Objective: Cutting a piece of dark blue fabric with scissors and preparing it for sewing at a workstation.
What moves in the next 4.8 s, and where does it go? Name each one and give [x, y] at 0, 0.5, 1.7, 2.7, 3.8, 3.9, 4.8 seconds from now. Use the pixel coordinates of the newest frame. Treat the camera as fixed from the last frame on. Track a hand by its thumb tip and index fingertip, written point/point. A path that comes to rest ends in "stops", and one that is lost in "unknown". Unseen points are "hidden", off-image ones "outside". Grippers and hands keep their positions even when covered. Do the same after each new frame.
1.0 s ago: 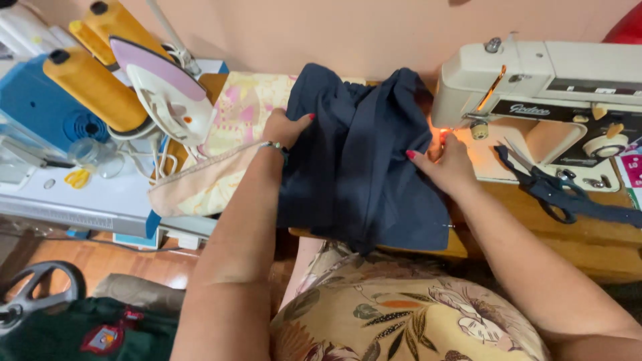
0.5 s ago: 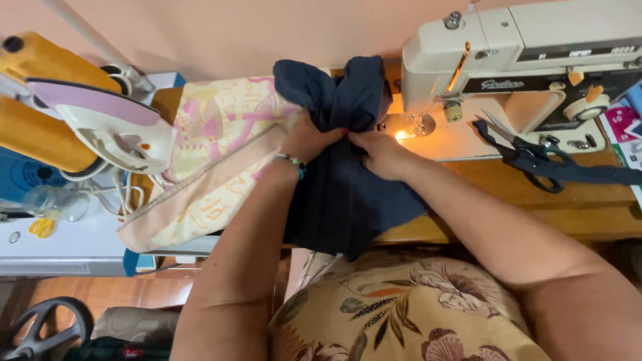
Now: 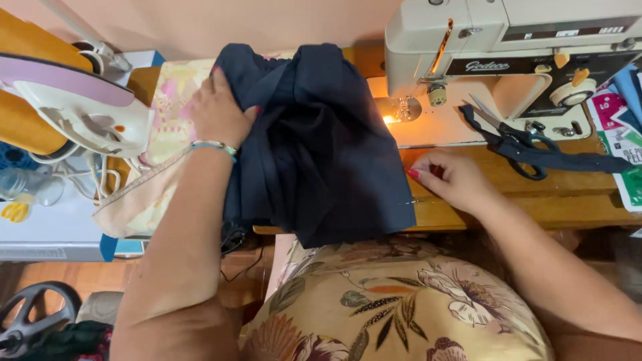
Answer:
narrow dark blue fabric strip: [554, 158] [554, 158] [554, 158] [455, 189] [448, 207] [451, 203] [452, 212]
left hand: [262, 114]/[221, 76] [405, 217]/[416, 177] [399, 220]/[415, 180] [452, 215]/[449, 145] [441, 202]/[460, 178] [441, 201]/[458, 174] [444, 208]/[462, 194]
right hand: [416, 174]/[415, 172] [417, 202]/[422, 198] [414, 203]/[417, 202] [468, 184]/[467, 164] [458, 197]/[463, 191] [466, 196]/[470, 190] [555, 152]/[558, 140]

